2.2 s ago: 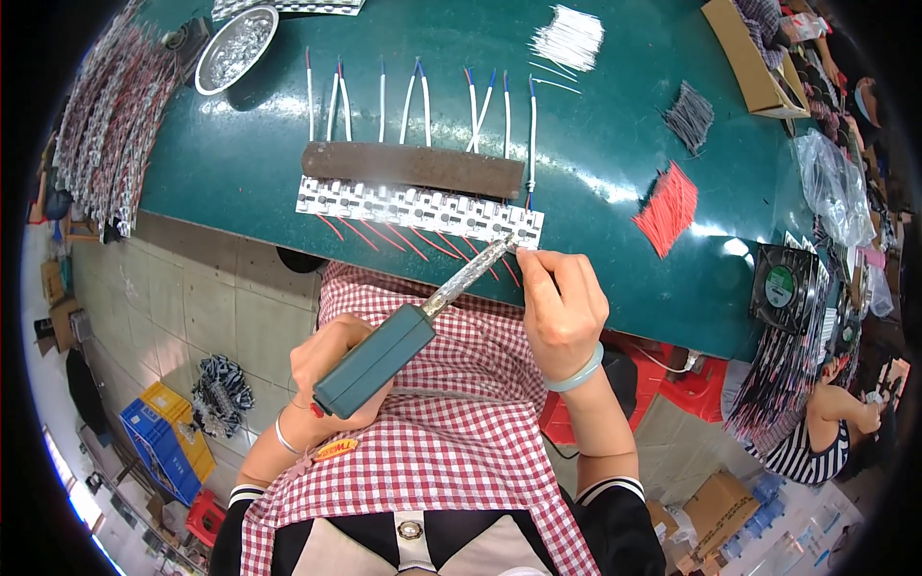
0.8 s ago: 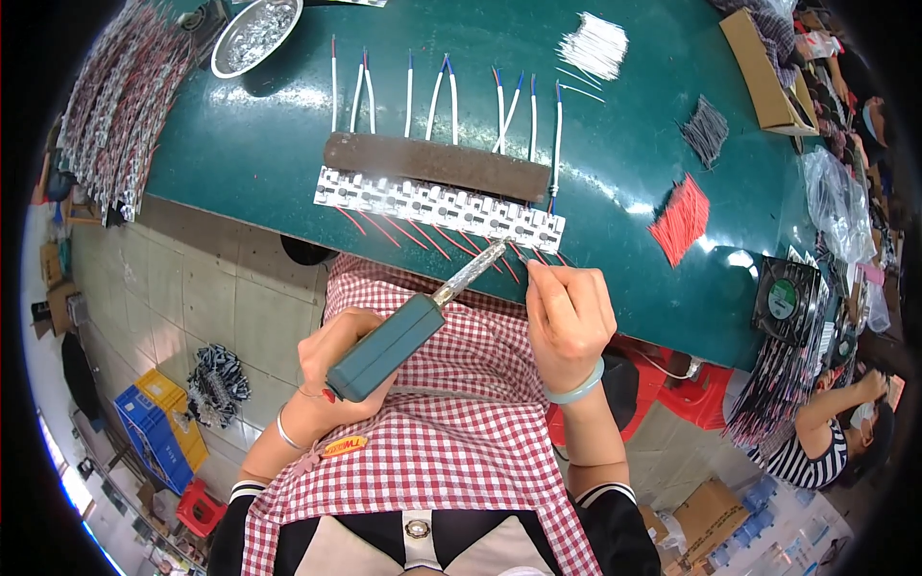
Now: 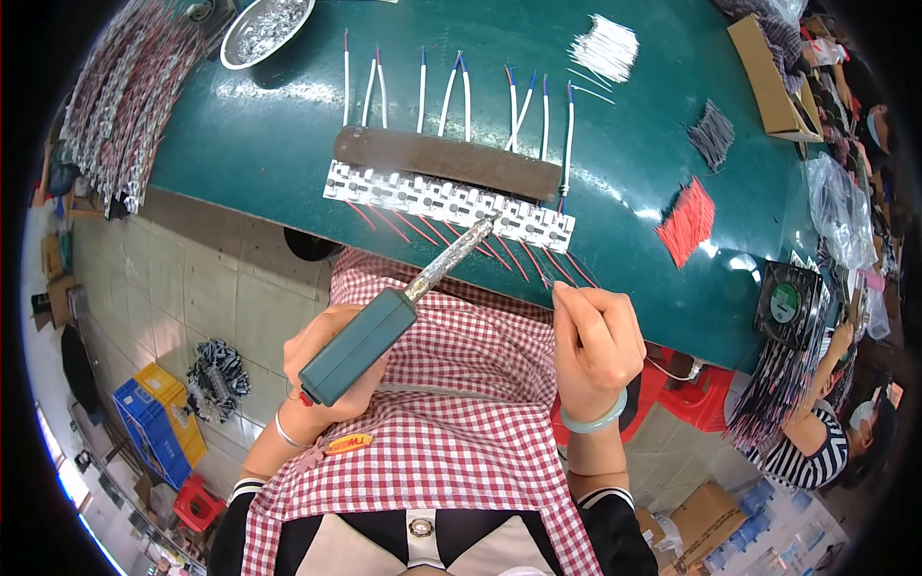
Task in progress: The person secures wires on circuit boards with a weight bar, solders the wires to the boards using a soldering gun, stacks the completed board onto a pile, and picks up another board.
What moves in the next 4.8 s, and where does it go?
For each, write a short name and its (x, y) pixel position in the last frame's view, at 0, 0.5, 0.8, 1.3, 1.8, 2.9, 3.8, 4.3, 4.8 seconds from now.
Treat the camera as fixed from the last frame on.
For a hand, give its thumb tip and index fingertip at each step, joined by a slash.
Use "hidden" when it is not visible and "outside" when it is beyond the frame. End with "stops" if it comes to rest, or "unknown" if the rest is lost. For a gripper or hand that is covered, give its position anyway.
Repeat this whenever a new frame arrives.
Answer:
green soldering gun: (382, 324) (387, 328) (396, 326) (384, 335) (365, 325) (382, 325) (355, 323) stops
small bunch of grey wires: (552, 282) (503, 240) (506, 239) (507, 238) (532, 268) (486, 236) (494, 256) (466, 231) (467, 232)
left hand: (383, 344)/(376, 321) (378, 348)/(371, 324) (384, 350)/(376, 327) (383, 349)/(370, 332) (365, 345)/(358, 319) (371, 346)/(360, 328) (356, 342)/(345, 316) stops
right hand: (558, 294)/(564, 280) (513, 257)/(512, 242) (515, 257)/(515, 242) (515, 256)/(516, 241) (538, 282)/(541, 268) (498, 254)/(493, 239) (509, 269)/(509, 259) (479, 244)/(475, 233) (489, 251)/(475, 234)

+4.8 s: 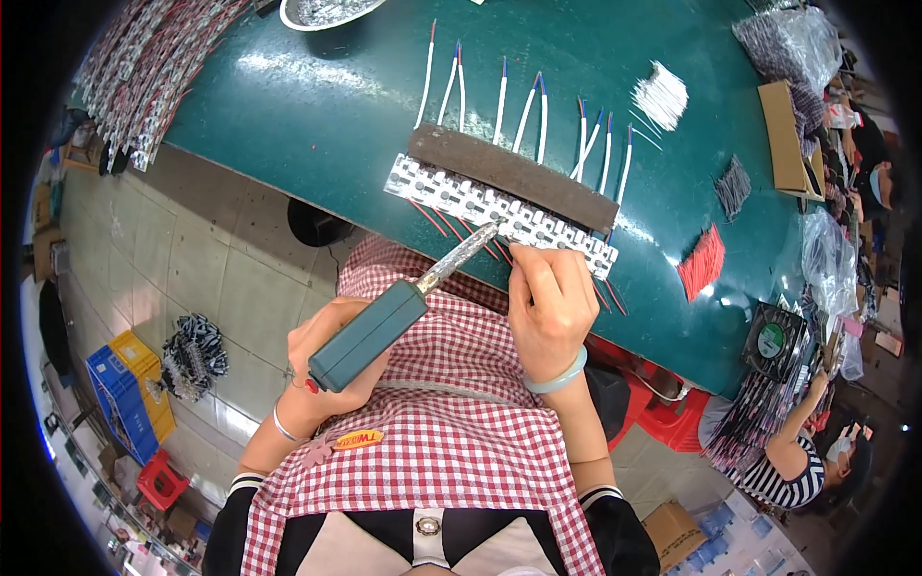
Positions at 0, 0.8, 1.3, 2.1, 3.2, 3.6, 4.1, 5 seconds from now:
green soldering gun: (390, 317) (401, 317) (382, 322) (379, 317) (379, 316) (357, 319) (356, 317) (346, 326)
small bunch of grey wires: (509, 243) (509, 241) (513, 242) (489, 236) (494, 236) (515, 270) (469, 226) (472, 223)
left hand: (385, 335)/(379, 312) (385, 336)/(379, 322) (378, 337)/(371, 316) (370, 333)/(363, 312) (370, 334)/(362, 311) (359, 335)/(349, 310) (351, 337)/(342, 313) (348, 336)/(338, 312)
right hand: (525, 264)/(519, 247) (522, 262)/(519, 246) (525, 262)/(521, 250) (502, 256)/(495, 241) (508, 255)/(501, 240) (526, 287)/(522, 272) (483, 244)/(477, 231) (485, 243)/(479, 231)

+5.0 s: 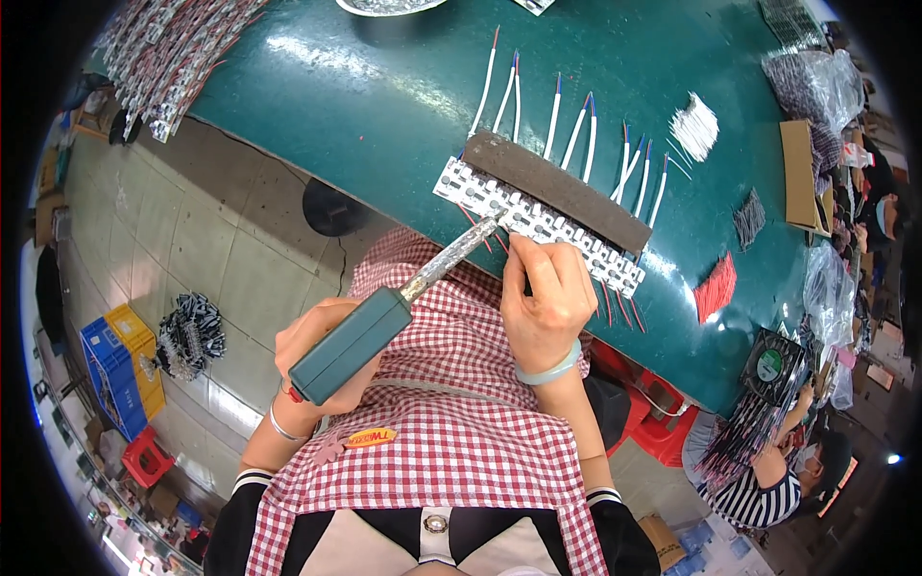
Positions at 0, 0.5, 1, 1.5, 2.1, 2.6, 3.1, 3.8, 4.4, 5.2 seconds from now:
green soldering gun: (375, 324) (363, 311) (377, 304) (357, 318) (324, 293) (320, 274) (342, 284) (353, 295) (365, 298) (331, 276)
small bunch of grey wires: (509, 232) (494, 228) (486, 222) (485, 220) hidden hidden hidden hidden hidden hidden
left hand: (375, 334)/(368, 310) (359, 331)/(353, 309) (367, 324)/(360, 303) (362, 329)/(353, 306) (340, 318)/(329, 288) (335, 310)/(322, 277) (357, 312)/(343, 287) (354, 319)/(346, 302) (357, 325)/(345, 308) (345, 307)/(331, 286)
right hand: (518, 253)/(517, 240) (501, 243)/(505, 231) (495, 235)/(496, 227) (492, 231)/(494, 227) (709, 280)/(712, 279) (732, 253)/(736, 251) (687, 238)/(693, 230) (480, 216)/(482, 218) (474, 222)/(482, 224) (664, 194)/(674, 192)

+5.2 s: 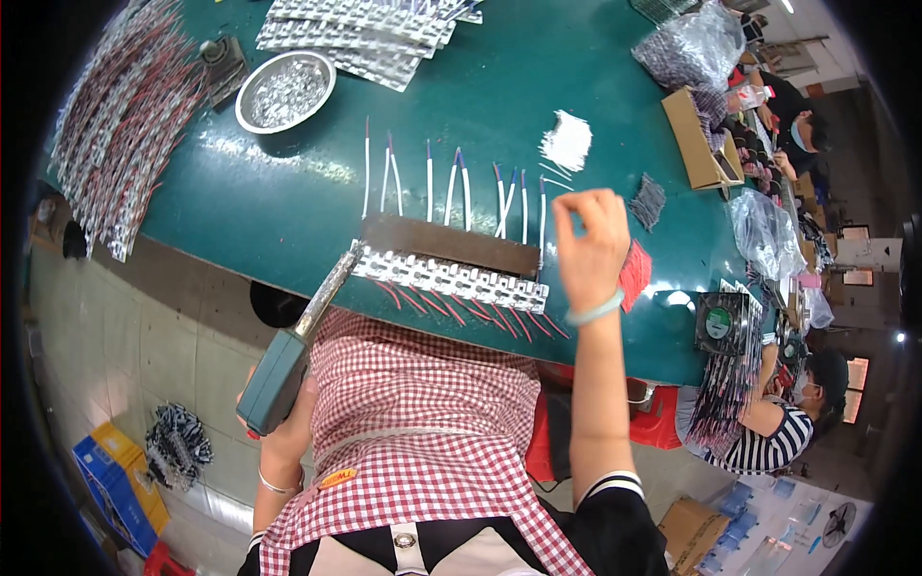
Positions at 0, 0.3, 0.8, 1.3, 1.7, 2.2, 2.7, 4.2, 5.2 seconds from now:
green soldering gun: (287, 360) (287, 357) (306, 361) (321, 362) (373, 342) (429, 365) (455, 372) (458, 382) (290, 296)
small bunch of white wires: hidden hidden (563, 150) (575, 171) (558, 230) (533, 308) (531, 308) (532, 308) (548, 323)
left hand: (305, 384)/(289, 368) (308, 382)/(294, 368) (323, 384)/(310, 368) (338, 386)/(326, 369) (391, 390)/(380, 356) (425, 399)/(424, 372) (440, 397)/(444, 377) (435, 405)/(440, 388) (325, 332)/(310, 300)
right hand: (552, 210)/(558, 206) (560, 175)/(560, 155) (559, 161)/(559, 158) (590, 185)/(588, 180) (576, 253)/(576, 254) (547, 320)/(547, 309) (546, 324)/(542, 309) (541, 329)/(543, 308) (564, 337)/(564, 321)

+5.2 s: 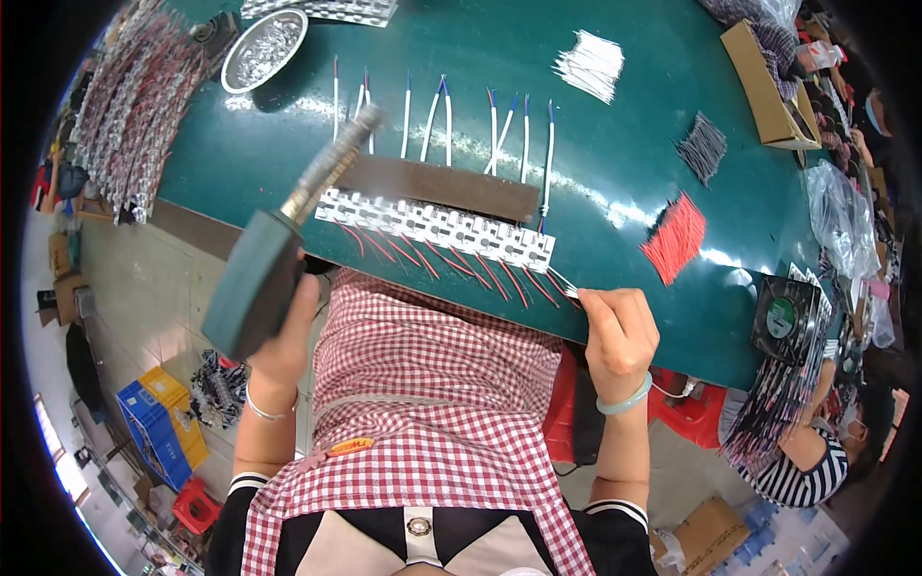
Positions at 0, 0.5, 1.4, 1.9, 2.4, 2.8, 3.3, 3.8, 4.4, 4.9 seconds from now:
green soldering gun: (271, 248) (403, 346) (423, 347) (434, 354) (412, 353) (389, 346) (406, 352) (409, 354) (371, 365) (361, 351)
small bunch of white wires: (572, 292) (535, 278) (538, 266) (535, 267) (544, 265) (546, 274) (516, 262) (515, 262) (516, 262) (508, 263)
left hand: (307, 284)/(290, 251) (397, 363)/(395, 338) (411, 367)/(409, 348) (408, 374)/(404, 355) (403, 369)/(398, 351) (390, 365)/(381, 338) (395, 368)/(390, 350) (392, 370)/(388, 350) (382, 370)/(372, 352) (367, 365)/(362, 347)
right hand: (591, 311)/(589, 291) (546, 299)/(545, 279) (564, 274)/(553, 265) (565, 275)/(549, 265) (568, 276)/(559, 265) (573, 285)/(569, 271) (537, 280)/(527, 262) (536, 279)/(528, 261) (534, 280)/(527, 261) (525, 275)/(520, 263)

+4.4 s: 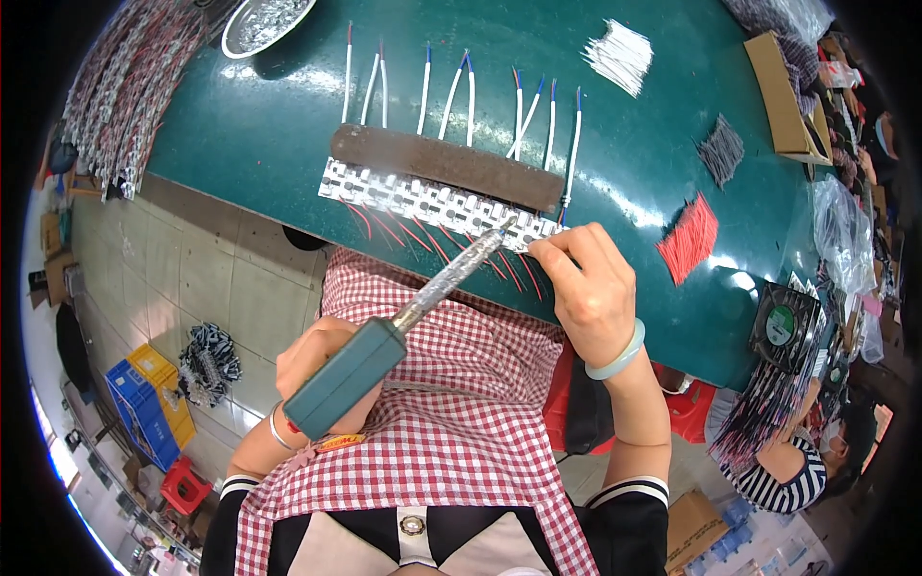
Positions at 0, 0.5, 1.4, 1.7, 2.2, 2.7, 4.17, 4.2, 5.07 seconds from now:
green soldering gun: (370, 354) (359, 338) (390, 339) (386, 338) (392, 339) (400, 341) (365, 342) (364, 342) (383, 339)
small bunch of white wires: (527, 248) (521, 249) (508, 242) (510, 241) (509, 243) (509, 244) (552, 264) (547, 265) (486, 237)
left hand: (382, 359)/(372, 340) (364, 353)/(360, 334) (386, 357)/(377, 337) (385, 356)/(376, 336) (386, 357)/(377, 337) (386, 359)/(379, 344) (367, 353)/(358, 334) (367, 352)/(358, 333) (376, 354)/(364, 340)
right hand: (545, 268)/(539, 248) (537, 263)/(534, 251) (536, 255)/(525, 243) (536, 249)/(531, 240) (534, 253)/(523, 241) (534, 254)/(525, 241) (566, 277)/(555, 262) (563, 278)/(553, 263) (513, 250)/(498, 235)

